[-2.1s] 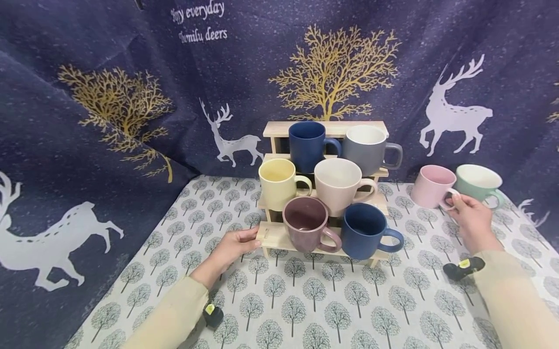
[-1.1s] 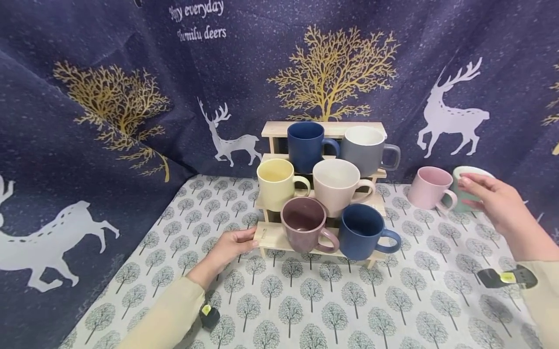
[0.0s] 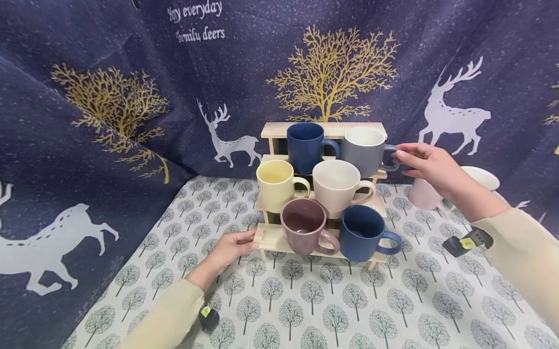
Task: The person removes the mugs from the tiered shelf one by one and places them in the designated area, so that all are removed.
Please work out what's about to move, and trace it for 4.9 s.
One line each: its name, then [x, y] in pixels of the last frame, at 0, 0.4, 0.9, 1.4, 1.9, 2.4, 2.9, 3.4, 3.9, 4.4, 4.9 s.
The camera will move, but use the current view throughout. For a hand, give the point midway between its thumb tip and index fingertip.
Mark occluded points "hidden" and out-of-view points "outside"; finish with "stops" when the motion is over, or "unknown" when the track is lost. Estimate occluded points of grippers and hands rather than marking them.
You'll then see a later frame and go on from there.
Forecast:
gray mug with white inside: [363, 150] [363, 150] [363, 150] [364, 150] [373, 146] [399, 149] [420, 152] [424, 152] [419, 162] [409, 173] [403, 176]
right hand: [396, 151] [388, 150] [391, 150] [393, 150] [403, 149] [431, 153] [454, 158] [458, 161] [450, 173] [431, 185] [423, 189]

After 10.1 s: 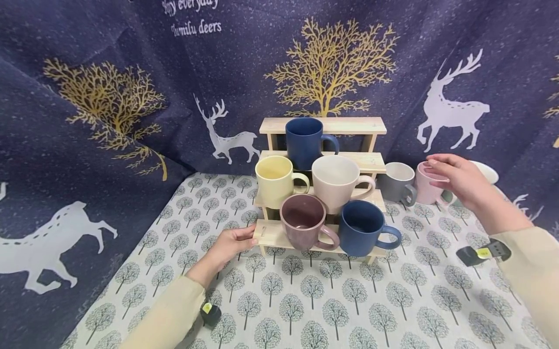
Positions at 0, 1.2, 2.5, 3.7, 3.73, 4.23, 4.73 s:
tall navy blue mug: [304, 142] [304, 142] [305, 143] [311, 126] [312, 125] [322, 117] [342, 114]

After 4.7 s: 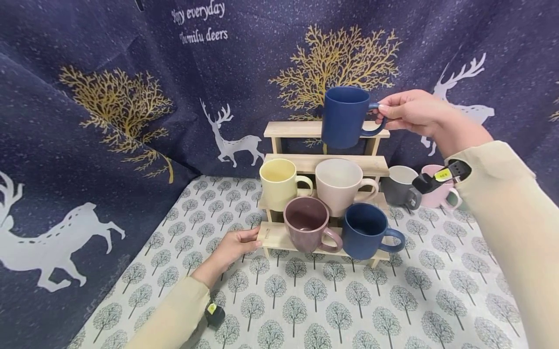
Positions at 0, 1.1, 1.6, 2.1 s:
tall navy blue mug: [345, 117] [380, 123] [396, 128] [416, 141]
right hand: [375, 111] [414, 118] [432, 126] [456, 141]

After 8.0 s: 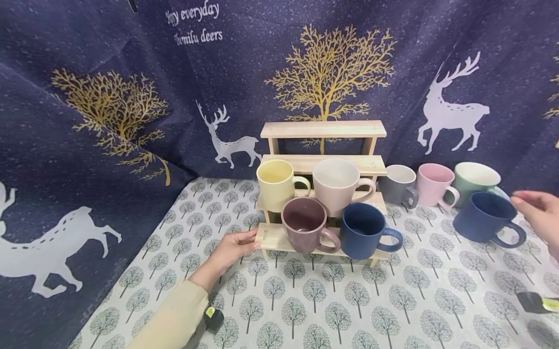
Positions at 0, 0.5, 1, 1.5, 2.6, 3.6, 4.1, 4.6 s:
large pale pink mug: [335, 186] [335, 186] [335, 186] [335, 186] [336, 184] [338, 178] [344, 168] [371, 158]

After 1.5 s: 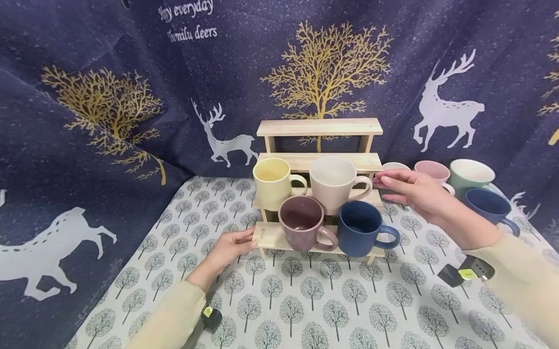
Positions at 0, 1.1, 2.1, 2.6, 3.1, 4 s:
large pale pink mug: [333, 183] [332, 183] [335, 176] [341, 167] [368, 156] [428, 164]
right hand: [379, 179] [361, 184] [365, 178] [374, 170] [407, 162] [469, 180]

